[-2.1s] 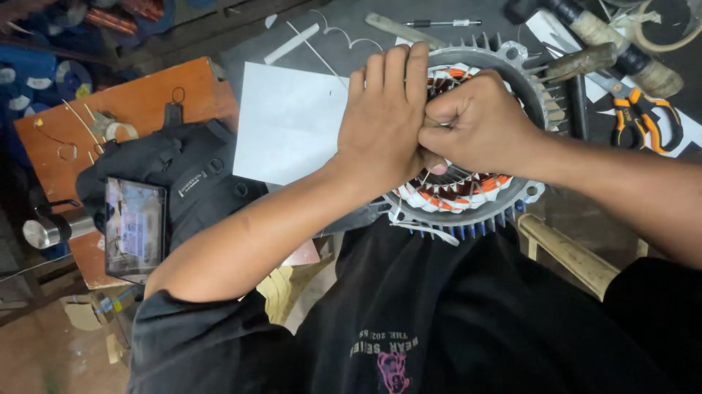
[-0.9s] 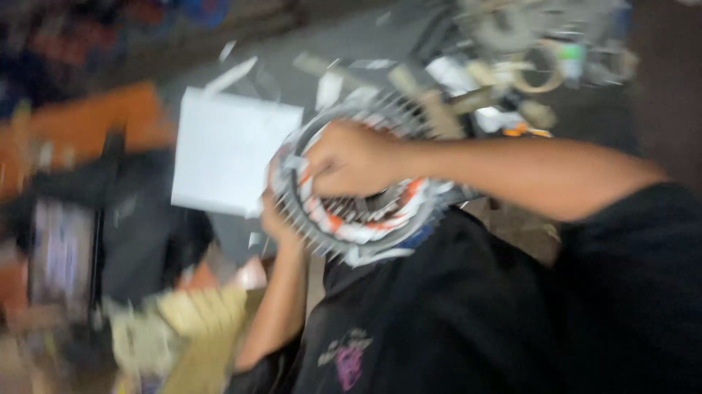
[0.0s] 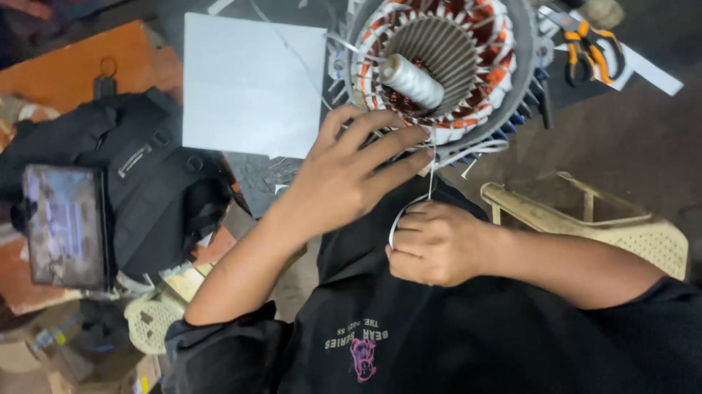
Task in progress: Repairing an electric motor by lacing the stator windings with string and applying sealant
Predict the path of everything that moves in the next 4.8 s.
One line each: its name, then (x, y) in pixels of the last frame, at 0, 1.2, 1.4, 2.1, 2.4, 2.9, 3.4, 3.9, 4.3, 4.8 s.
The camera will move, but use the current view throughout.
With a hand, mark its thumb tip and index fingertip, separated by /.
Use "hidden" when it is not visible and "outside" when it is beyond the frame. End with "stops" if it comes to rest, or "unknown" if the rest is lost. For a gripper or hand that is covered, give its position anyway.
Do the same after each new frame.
finned motor stator with copper windings: (433, 68) (430, 82) (422, 85) (412, 76) (416, 74) (418, 75) (417, 69) (421, 68) (432, 60) (440, 56)
white lacing string: (430, 186) (437, 166) (422, 178) (432, 195) (433, 193) (432, 172) (432, 190) (433, 177) (425, 170) (443, 174)
left hand: (413, 162)/(428, 152) (406, 176)/(430, 169) (405, 175)/(428, 169) (400, 175)/(423, 166) (404, 178)/(424, 167) (403, 179)/(424, 169) (405, 177)/(426, 165) (405, 174)/(426, 165) (418, 169)/(427, 163) (425, 179)/(420, 164)
right hand: (381, 250)/(412, 258) (430, 175)/(446, 173) (424, 172)/(436, 171) (413, 221)/(419, 232) (413, 247)/(424, 248) (425, 181)/(420, 178) (429, 205)/(440, 217) (410, 197)/(416, 193) (579, 111)/(578, 102) (589, 33)/(600, 20)

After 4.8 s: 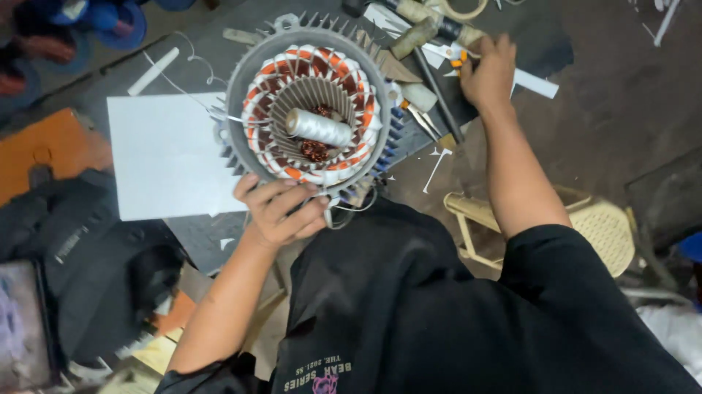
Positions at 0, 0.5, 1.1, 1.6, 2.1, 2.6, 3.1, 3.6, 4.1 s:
finned motor stator with copper windings: (311, 115) (307, 131) (296, 135) (294, 137) (308, 128) (307, 136) (293, 142) (291, 138) (301, 133)
orange-handled long-nose pliers: (417, 114) (417, 114) (417, 114) (417, 114) (417, 114) (427, 140) (487, 263) (410, 301) (365, 275)
orange and black scissors: (461, 59) (474, 83) (472, 107) stops
white lacing string: (349, 210) (330, 218) (319, 211) (317, 214) (331, 229) (327, 237) (312, 238) (312, 231) (321, 210)
left hand: (323, 222)/(320, 208) (307, 219)/(327, 204) (312, 220)/(322, 207) (308, 222)/(322, 206) (322, 223)/(327, 205) (322, 228)/(328, 207) (302, 221)/(313, 212) (302, 221)/(313, 210) (315, 211)/(323, 207)
right hand: (469, 61)/(474, 50) (477, 104)/(488, 73) (318, 214)/(329, 213) (314, 217)/(326, 215) (363, 223)/(367, 220) (428, 146)/(439, 149) (560, 216)/(552, 225) (398, 320)/(398, 287) (374, 303)/(373, 294)

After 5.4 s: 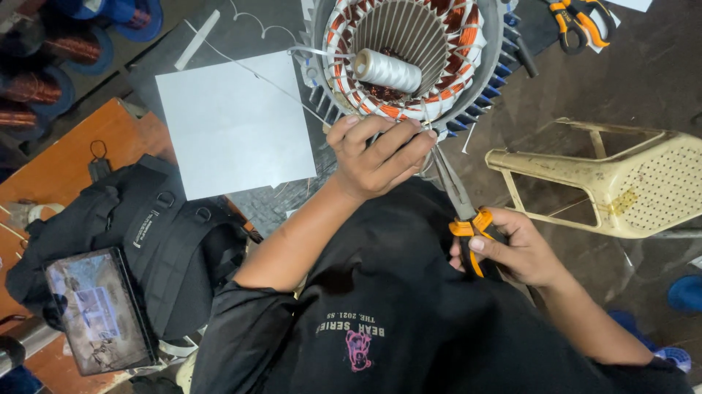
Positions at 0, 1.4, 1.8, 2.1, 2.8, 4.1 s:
finned motor stator with copper windings: (404, 53) (408, 55) (406, 49) (399, 39) (401, 37) (409, 56)
orange-handled long-nose pliers: (468, 219) (473, 222) (499, 217) (509, 213) (512, 196) (507, 191)
white lacing string: (428, 137) (435, 139) (435, 140) (440, 138) (441, 144) (440, 146)
left hand: (423, 148)/(431, 136) (430, 147)/(436, 134) (430, 144)/(431, 140) (425, 140)/(427, 138) (433, 143)/(431, 134) (434, 134)/(434, 136)
right hand: (469, 244)/(472, 247) (465, 253)/(462, 250) (497, 252)/(491, 247) (515, 244)/(507, 219) (519, 226)/(509, 219) (506, 202)/(522, 202)

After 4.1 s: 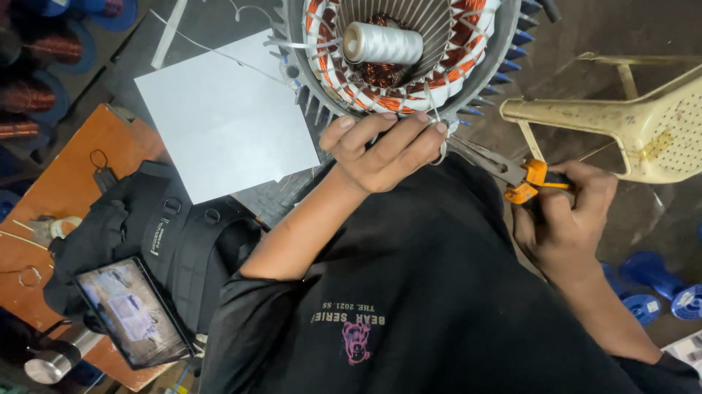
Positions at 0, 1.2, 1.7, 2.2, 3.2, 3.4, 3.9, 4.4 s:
finned motor stator with copper windings: (397, 38) (389, 37) (399, 50) (393, 66) (375, 70) (374, 63) (375, 48) (371, 42)
orange-handled long-nose pliers: (524, 180) (604, 201) (556, 149) (521, 186) (520, 186) (518, 174) (528, 184) (536, 175)
white lacing string: (444, 134) (436, 135) (436, 145) (436, 131) (448, 121) stops
left hand: (436, 131)/(436, 130) (428, 137)/(425, 138) (427, 188)/(439, 133) (419, 153)/(437, 132) (394, 166)/(424, 137) (392, 166)/(422, 135) (391, 159)/(423, 134) (390, 160)/(418, 136)
right hand: (524, 185)/(543, 185) (615, 224)/(626, 234) (545, 171)/(546, 167) (521, 202)/(528, 204) (506, 218)/(509, 206) (502, 196)/(513, 187) (519, 207)/(525, 198) (524, 198)/(539, 190)

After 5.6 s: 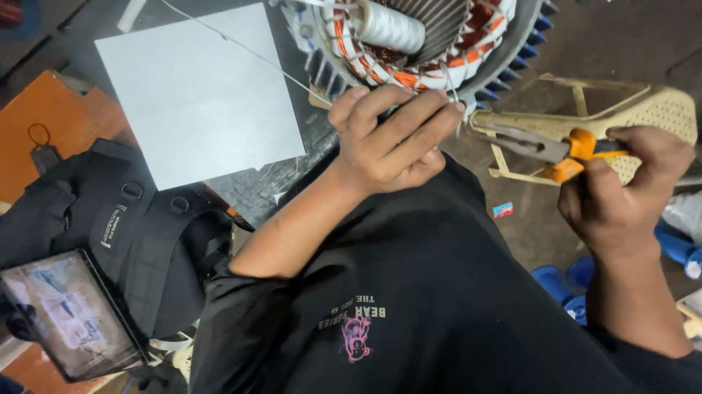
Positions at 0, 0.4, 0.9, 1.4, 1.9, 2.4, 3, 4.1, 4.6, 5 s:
finned motor stator with copper windings: (419, 24) (416, 40) (417, 43) (414, 26) (421, 15) (406, 17) (406, 21) (403, 19) stops
orange-handled long-nose pliers: (565, 154) (575, 152) (544, 164) (484, 153) hidden hidden hidden hidden hidden hidden
white lacing string: (458, 109) (460, 115) (460, 113) (455, 119) (457, 116) (450, 120) (454, 125) (452, 115) (458, 121) (462, 120)
left hand: (428, 142)/(461, 107) (428, 146)/(459, 111) (433, 155)/(455, 114) (412, 131)/(452, 112) (419, 138)/(455, 115) (413, 140)/(447, 116) (416, 139)/(447, 116) stops
right hand: (590, 160)/(592, 160) (604, 156)/(607, 162) (545, 178)/(546, 184) (462, 167)/(471, 161) (547, 7)/outside (468, 111)/(471, 124) (462, 132)/(479, 126) (461, 121)/(480, 127) (471, 126)/(487, 124) (478, 115)/(490, 129)

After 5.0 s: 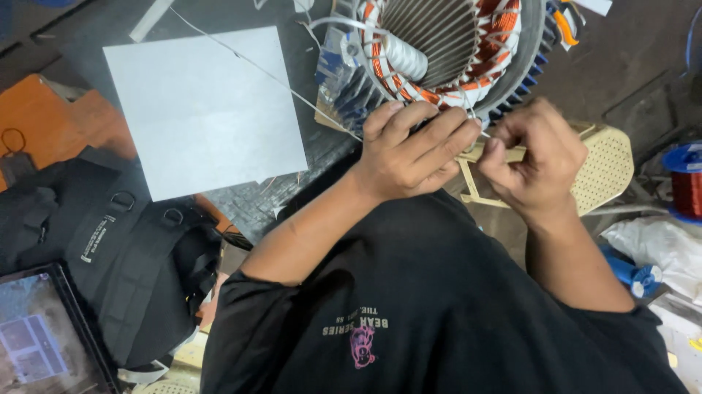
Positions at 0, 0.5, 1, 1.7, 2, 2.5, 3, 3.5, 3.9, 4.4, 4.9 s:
finned motor stator with copper windings: (441, 42) (442, 37) (440, 37) (443, 33) (444, 31) (448, 28) (449, 27) (456, 16) (468, 1) (454, 3) (453, 12)
white lacing string: (483, 132) (484, 128) (485, 134) (497, 134) (502, 129) (543, 131) (486, 119) (500, 121) (493, 119) (483, 116) (482, 118)
left hand: (451, 144)/(474, 123) (450, 144)/(474, 121) (443, 141)/(471, 125) (445, 140)/(474, 126) (447, 142)/(475, 122) (449, 139)/(474, 125) (451, 141)/(479, 122) (449, 152)/(484, 118) (460, 147)/(501, 116) (459, 149)/(476, 117) (454, 152)/(460, 131)
right hand: (493, 129)/(501, 142) (504, 126)/(506, 135) (580, 113)/(571, 131) (554, 136)/(554, 127) (532, 126)/(528, 131) (635, 135)/(631, 135) (497, 139)/(497, 115) (491, 138)/(514, 121) (496, 139)/(510, 122) (489, 127)/(489, 125) (483, 132)/(494, 134)

